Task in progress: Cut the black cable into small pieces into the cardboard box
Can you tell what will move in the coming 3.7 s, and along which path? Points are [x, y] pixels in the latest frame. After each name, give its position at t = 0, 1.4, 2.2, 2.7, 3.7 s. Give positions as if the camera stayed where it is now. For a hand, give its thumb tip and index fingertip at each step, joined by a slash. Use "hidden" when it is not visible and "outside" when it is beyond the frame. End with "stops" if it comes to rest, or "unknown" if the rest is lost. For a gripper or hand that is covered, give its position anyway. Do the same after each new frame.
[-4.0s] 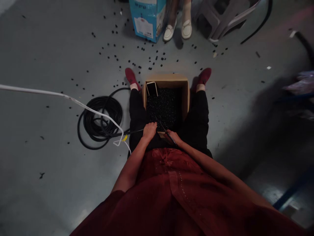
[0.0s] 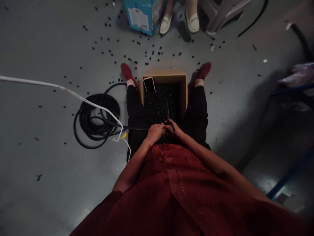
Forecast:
black scissors: [168, 119] [167, 124] stops
left hand: [162, 129]/[162, 125] [156, 122]/[155, 119] [155, 122]/[154, 119] [154, 120]/[153, 117] [156, 122]/[156, 120]
right hand: [162, 125]/[166, 123] [164, 128]/[166, 130] stops

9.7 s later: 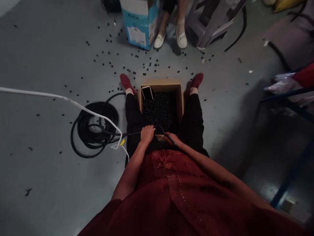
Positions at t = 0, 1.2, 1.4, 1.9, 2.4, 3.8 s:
black scissors: hidden [169, 134] [169, 135] [165, 137] hidden [177, 100]
coiled black cable: [97, 126] [89, 136] [91, 137] [95, 134] [92, 136] [87, 127]
left hand: [154, 129]/[153, 129] [153, 131]/[152, 127] [153, 131]/[152, 127] [152, 130]/[151, 127] [150, 129]/[149, 128] [143, 82]/[144, 79]

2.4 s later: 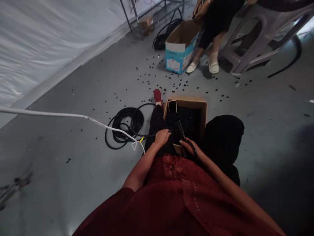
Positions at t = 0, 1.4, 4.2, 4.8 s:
black scissors: hidden [199, 111] [195, 89] [193, 94]
coiled black cable: [127, 125] [128, 116] [143, 92] [150, 91]
left hand: [170, 133]/[169, 132] [173, 92]/[174, 91] [184, 85]/[185, 83] [185, 90]/[186, 90]

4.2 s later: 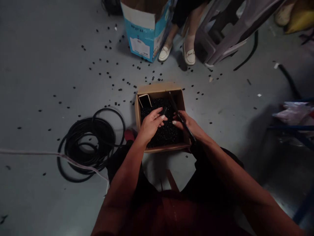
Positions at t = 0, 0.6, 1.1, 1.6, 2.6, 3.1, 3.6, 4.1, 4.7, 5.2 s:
black scissors: [180, 117] [177, 123] [177, 130] [175, 136] [174, 141] [177, 127] [178, 127] [178, 129] [174, 138] [178, 126]
coiled black cable: [89, 144] [105, 135] [105, 139] [108, 138] [107, 139] [112, 138] stops
left hand: [164, 115]/[165, 108] [165, 116]/[166, 113] [166, 120]/[166, 118] [165, 128]/[162, 131] [163, 133]/[160, 136] [164, 119]/[166, 120] [164, 118]/[166, 117] [167, 121]/[167, 126] [163, 129]/[161, 131] [163, 120]/[165, 120]
right hand: [173, 122]/[173, 114] [171, 130]/[171, 123] [174, 133]/[173, 130] [172, 140]/[172, 140] [169, 142]/[171, 143] [172, 132]/[172, 128] [172, 134]/[173, 127] [173, 133]/[172, 128] [170, 139]/[172, 142] [173, 130]/[173, 127]

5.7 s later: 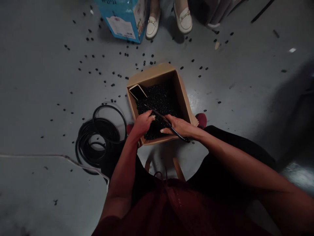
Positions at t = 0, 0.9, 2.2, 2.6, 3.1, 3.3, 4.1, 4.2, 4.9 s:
black scissors: [168, 123] [168, 129] [165, 124] [167, 124] [167, 129] [167, 130] [168, 124] [169, 124] [167, 127]
right hand: [161, 131]/[164, 123] [167, 133]/[167, 132] [163, 132]/[163, 129] [163, 130]/[164, 127] [164, 132]/[165, 133] [164, 133]/[165, 135] [163, 129]/[163, 125] [163, 129]/[163, 125] [164, 131]/[165, 131]

